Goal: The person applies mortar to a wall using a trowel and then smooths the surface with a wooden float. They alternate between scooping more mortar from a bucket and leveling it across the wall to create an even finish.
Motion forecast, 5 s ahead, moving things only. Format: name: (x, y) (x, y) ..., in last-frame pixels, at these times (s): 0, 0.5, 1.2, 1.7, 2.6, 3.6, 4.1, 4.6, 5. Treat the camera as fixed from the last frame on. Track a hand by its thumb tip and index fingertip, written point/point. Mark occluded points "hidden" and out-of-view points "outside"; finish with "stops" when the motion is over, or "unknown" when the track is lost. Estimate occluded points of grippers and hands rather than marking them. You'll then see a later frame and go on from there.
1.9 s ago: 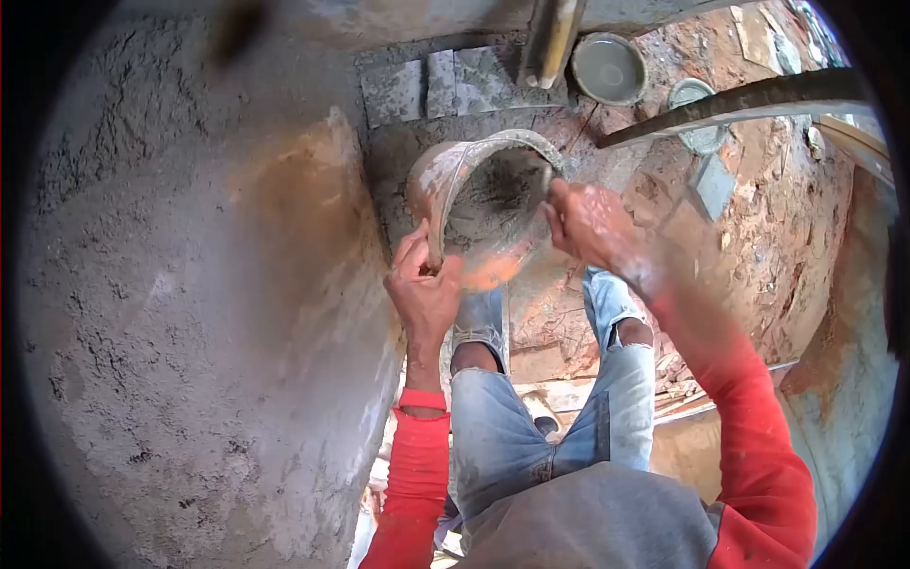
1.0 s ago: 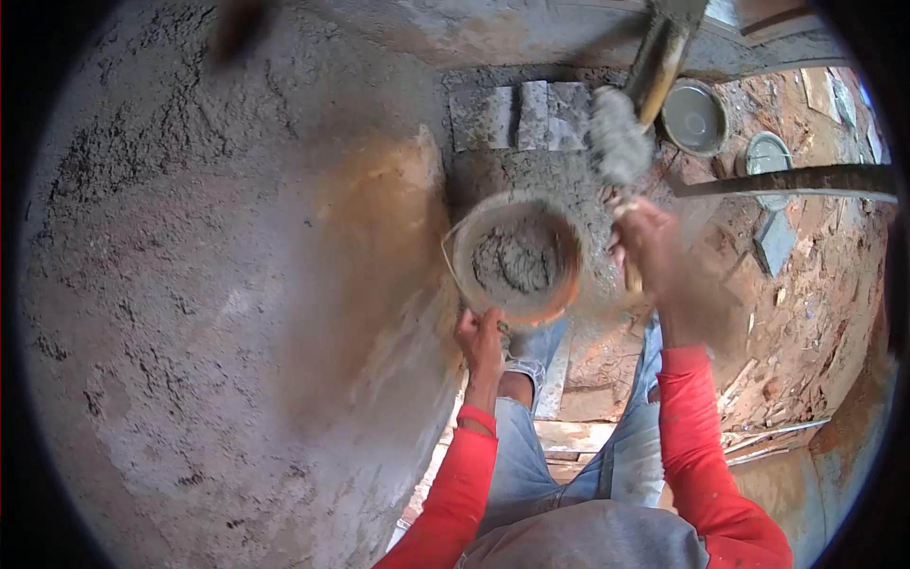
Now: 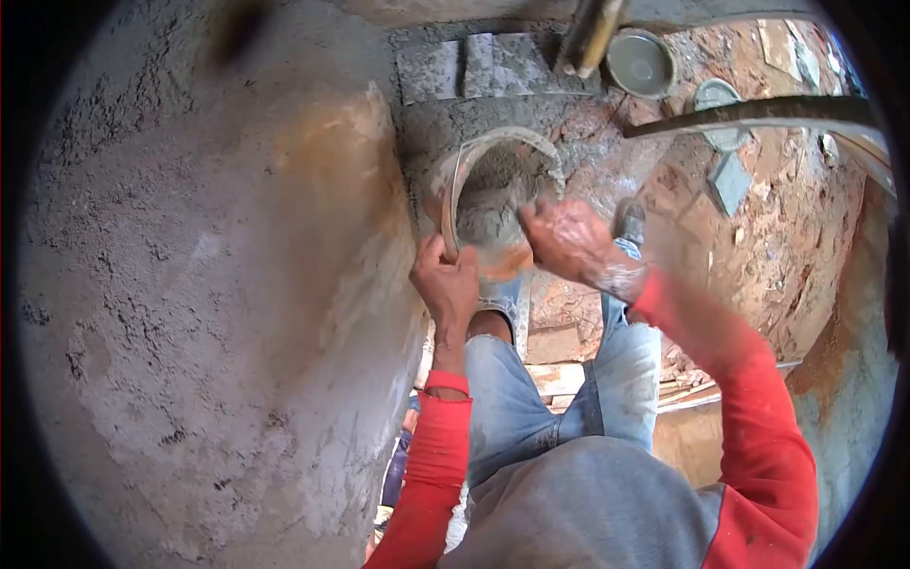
orange mortar bucket: (491, 202) (577, 196) (442, 262) (412, 276) (651, 240) (420, 270) (467, 263) (673, 244) (742, 261)
wooden-handled trowel: (519, 206) (592, 244) (595, 59) (337, 173) (685, 218) (482, 60) (514, 263) (684, 252) (730, 220)
left hand: (464, 252)/(454, 254) (537, 259)/(534, 253) (417, 316)/(414, 313) (401, 322)/(404, 321) (592, 301)/(578, 301) (412, 318)/(407, 319) (439, 319)/(432, 320) (596, 293)/(604, 257) (679, 324)/(701, 257)
right hand: (547, 230)/(547, 223) (609, 266)/(615, 261) (563, 88)/(561, 98) (374, 248)/(387, 235) (681, 270)/(687, 252) (444, 77)/(448, 83) (531, 291)/(539, 282) (701, 304)/(701, 285) (728, 257)/(729, 247)

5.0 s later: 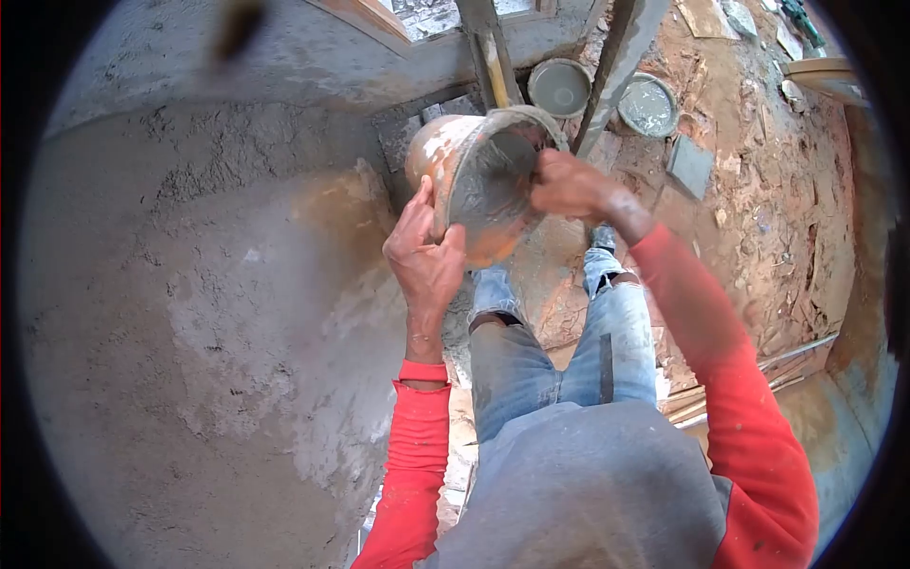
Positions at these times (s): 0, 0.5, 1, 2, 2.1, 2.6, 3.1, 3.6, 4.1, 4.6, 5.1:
orange mortar bucket: (486, 182) (438, 217) (387, 287) (391, 199) (394, 205) (376, 297) (282, 379) (291, 353) (343, 248) (349, 314) (414, 259)
wooden-handled trowel: (528, 168) (448, 255) (362, 132) (421, 196) (419, 193) (433, 246) (334, 230) (387, 331) (351, 216) (233, 149) (470, 201)
left hand: (443, 229)/(434, 189) (413, 264)/(412, 257) (380, 328)/(378, 325) (352, 256)/(354, 247) (351, 257)/(349, 238) (343, 312)/(309, 268) (256, 379)/(185, 349) (257, 396)/(202, 359) (319, 285)/(320, 301) (327, 342)/(332, 353) (405, 289)/(408, 293)
right hand: (537, 193)/(544, 188) (452, 267)/(466, 276) (348, 160)/(353, 165) (461, 224)/(459, 213) (471, 224)/(465, 210) (473, 292)/(478, 274) (413, 306)/(421, 281) (378, 338)/(412, 345) (356, 237)/(357, 244) (230, 169)/(239, 169) (469, 221)/(477, 217)

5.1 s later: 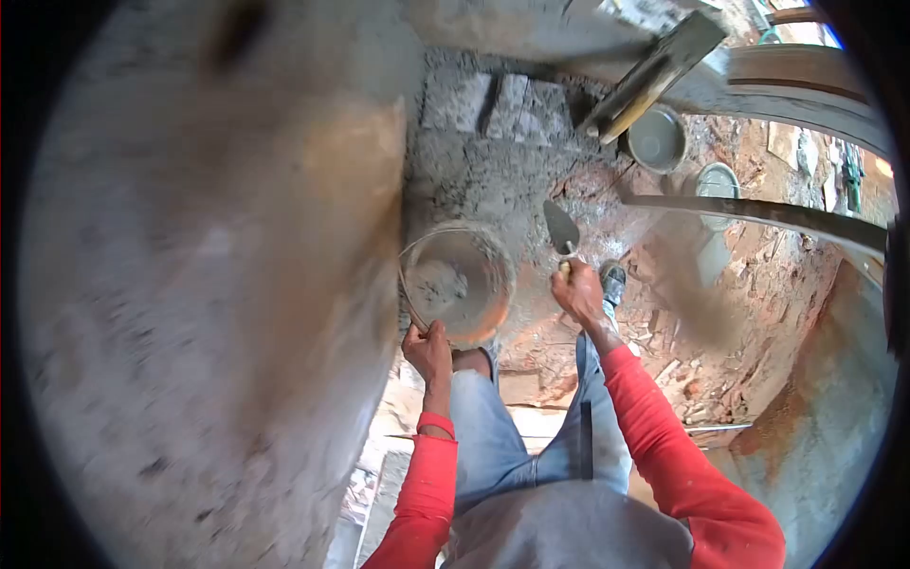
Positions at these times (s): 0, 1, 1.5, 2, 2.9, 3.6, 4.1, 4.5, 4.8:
orange mortar bucket: (458, 283) (441, 252) (436, 245) (437, 262) (443, 250) (438, 238) stops
wooden-handled trowel: (564, 242) (452, 173) (454, 222) (455, 191) (494, 170) (467, 156) (440, 149) (464, 171) (488, 154)
left hand: (435, 323)/(436, 326) (442, 289)/(436, 285) (443, 279)/(433, 278) (444, 296)/(436, 295) (447, 286)/(439, 285) (445, 278)/(436, 277) stops
right hand: (557, 269)/(561, 264) (455, 182)/(455, 175) (464, 230)/(470, 223) (454, 196)/(449, 192) (505, 187)/(507, 180) (480, 164)/(478, 155) (451, 155)/(449, 150) (477, 177)/(477, 175) (503, 184)/(502, 177)

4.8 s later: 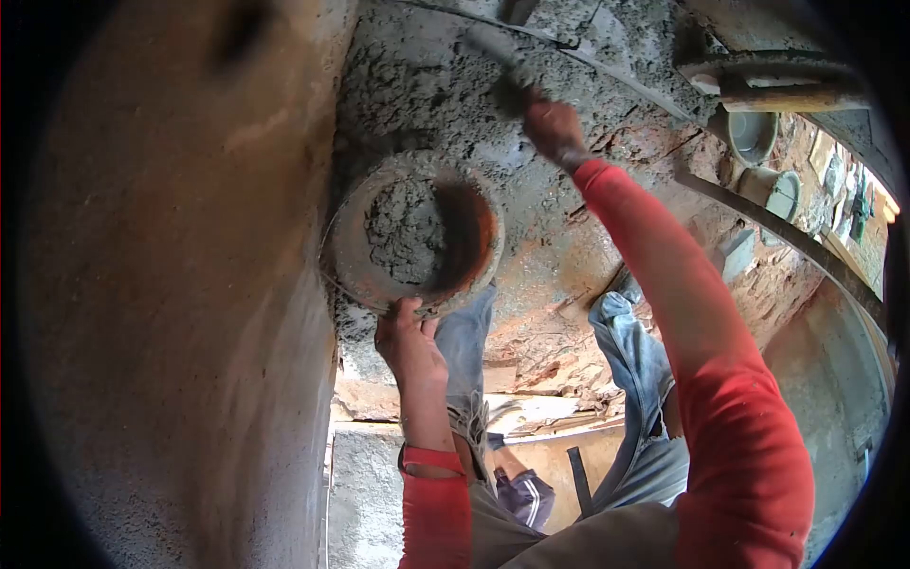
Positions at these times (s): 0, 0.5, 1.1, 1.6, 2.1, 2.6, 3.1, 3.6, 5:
orange mortar bucket: (415, 235) (421, 239) (419, 245) (428, 241) (410, 250) (432, 235) (539, 161) (522, 133) (522, 133)
wooden-handled trowel: (506, 64) (527, 103) (440, 116) (507, 101) (433, 137) (470, 204) (653, 286) (641, 312) (661, 296)
small clear plastic cup: hidden hidden hidden hidden hidden hidden (739, 125) (739, 125) (572, 200)
left hand: (414, 300)/(393, 287) (415, 309)/(393, 297) (422, 306)/(396, 295) (429, 306)/(408, 296) (420, 309)/(396, 303) (445, 303)/(422, 290) (526, 238)/(509, 223) (743, 211)/(734, 213) (616, 210)/(592, 162)
right hand: (526, 118)/(524, 107) (520, 148)/(529, 143) (434, 133)/(441, 123) (530, 148)/(528, 139) (436, 157)/(426, 145) (507, 223)/(505, 205) (642, 331)/(651, 317) (636, 355)/(637, 339) (652, 337)/(649, 324)

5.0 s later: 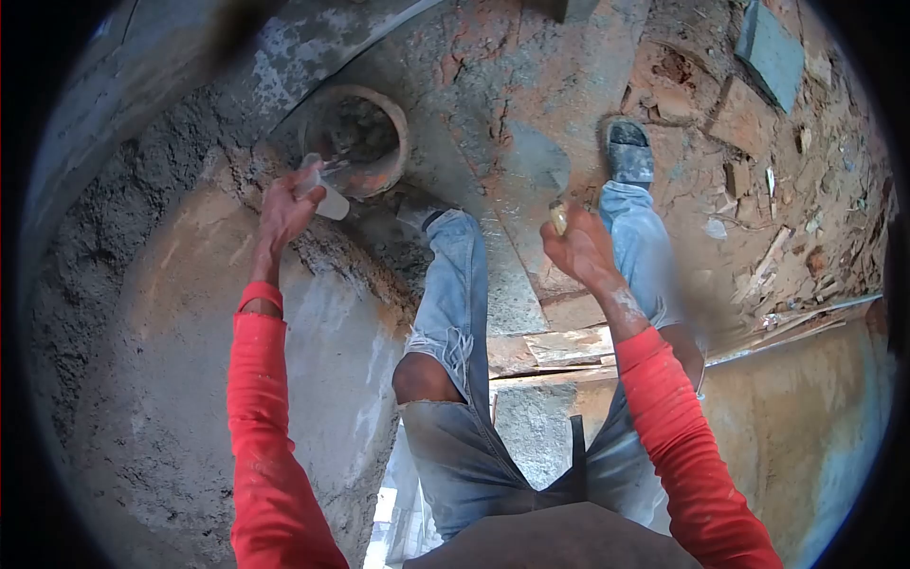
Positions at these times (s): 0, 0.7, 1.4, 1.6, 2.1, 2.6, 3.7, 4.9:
wooden-handled trowel: (547, 174) (560, 173) (557, 197) (526, 195) (350, 152) (354, 140) (347, 150) (354, 150)
small clear plastic cup: (324, 195) (414, 18) outside outside outside stops
left hand: (319, 192)/(317, 168) (418, 23)/outside (427, 258)/(419, 245) (397, 262)/(389, 256) (331, 188)/(335, 180) (330, 177)/(340, 170) (326, 177)/(332, 168) (322, 173)/(323, 164)
right hand: (549, 229)/(562, 213) (560, 225)/(574, 214) (573, 243)/(579, 224) (546, 238)/(557, 218) (353, 145)/(347, 138) (367, 136)/(361, 128) (362, 148)/(361, 135) (354, 164)/(372, 147)

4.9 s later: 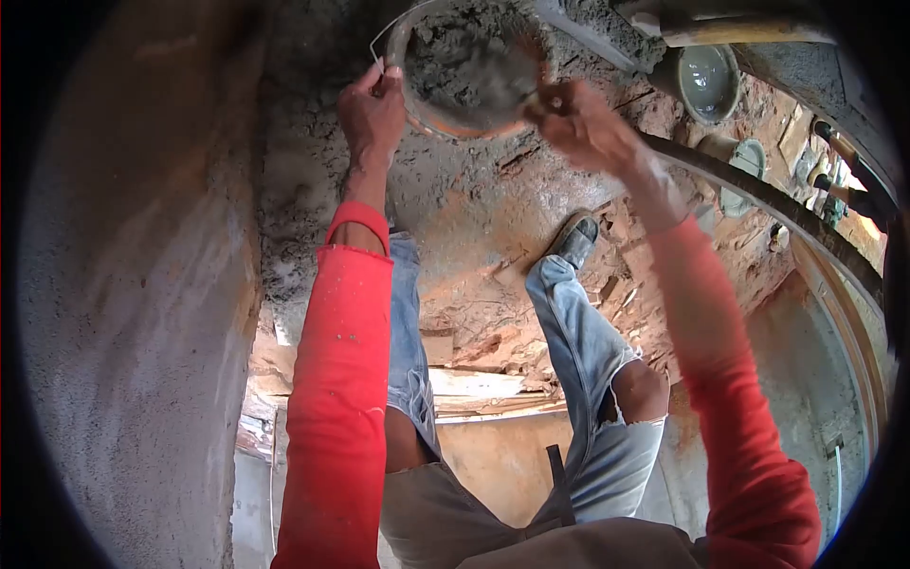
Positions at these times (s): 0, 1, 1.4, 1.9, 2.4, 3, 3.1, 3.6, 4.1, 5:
orange mortar bucket: (471, 63) (491, 69) (502, 61) (495, 62) (480, 68) (475, 56) (468, 51) (479, 53) (532, 131) (685, 496)
wooden-handled trowel: (518, 94) (484, 100) (490, 93) (527, 56) (518, 96) (590, 97) (592, 101) (627, 228) (641, 259) (641, 484)
left hand: (394, 57)/(387, 48) (429, 53)/(416, 48) (447, 36)/(432, 29) (438, 45)/(428, 39) (407, 43)/(396, 41) (433, 102)/(405, 103) (431, 78)/(407, 79) (442, 95)/(408, 78) (466, 175)/(459, 156) (574, 540)/(572, 525)
right hand: (521, 111)/(523, 108) (495, 99)/(495, 119) (491, 109)/(514, 111) (530, 94)/(543, 90) (542, 143)/(546, 129) (611, 153)/(619, 140) (608, 161)/(617, 151) (624, 276)/(628, 266) (641, 316)/(649, 303) (640, 515)/(627, 481)

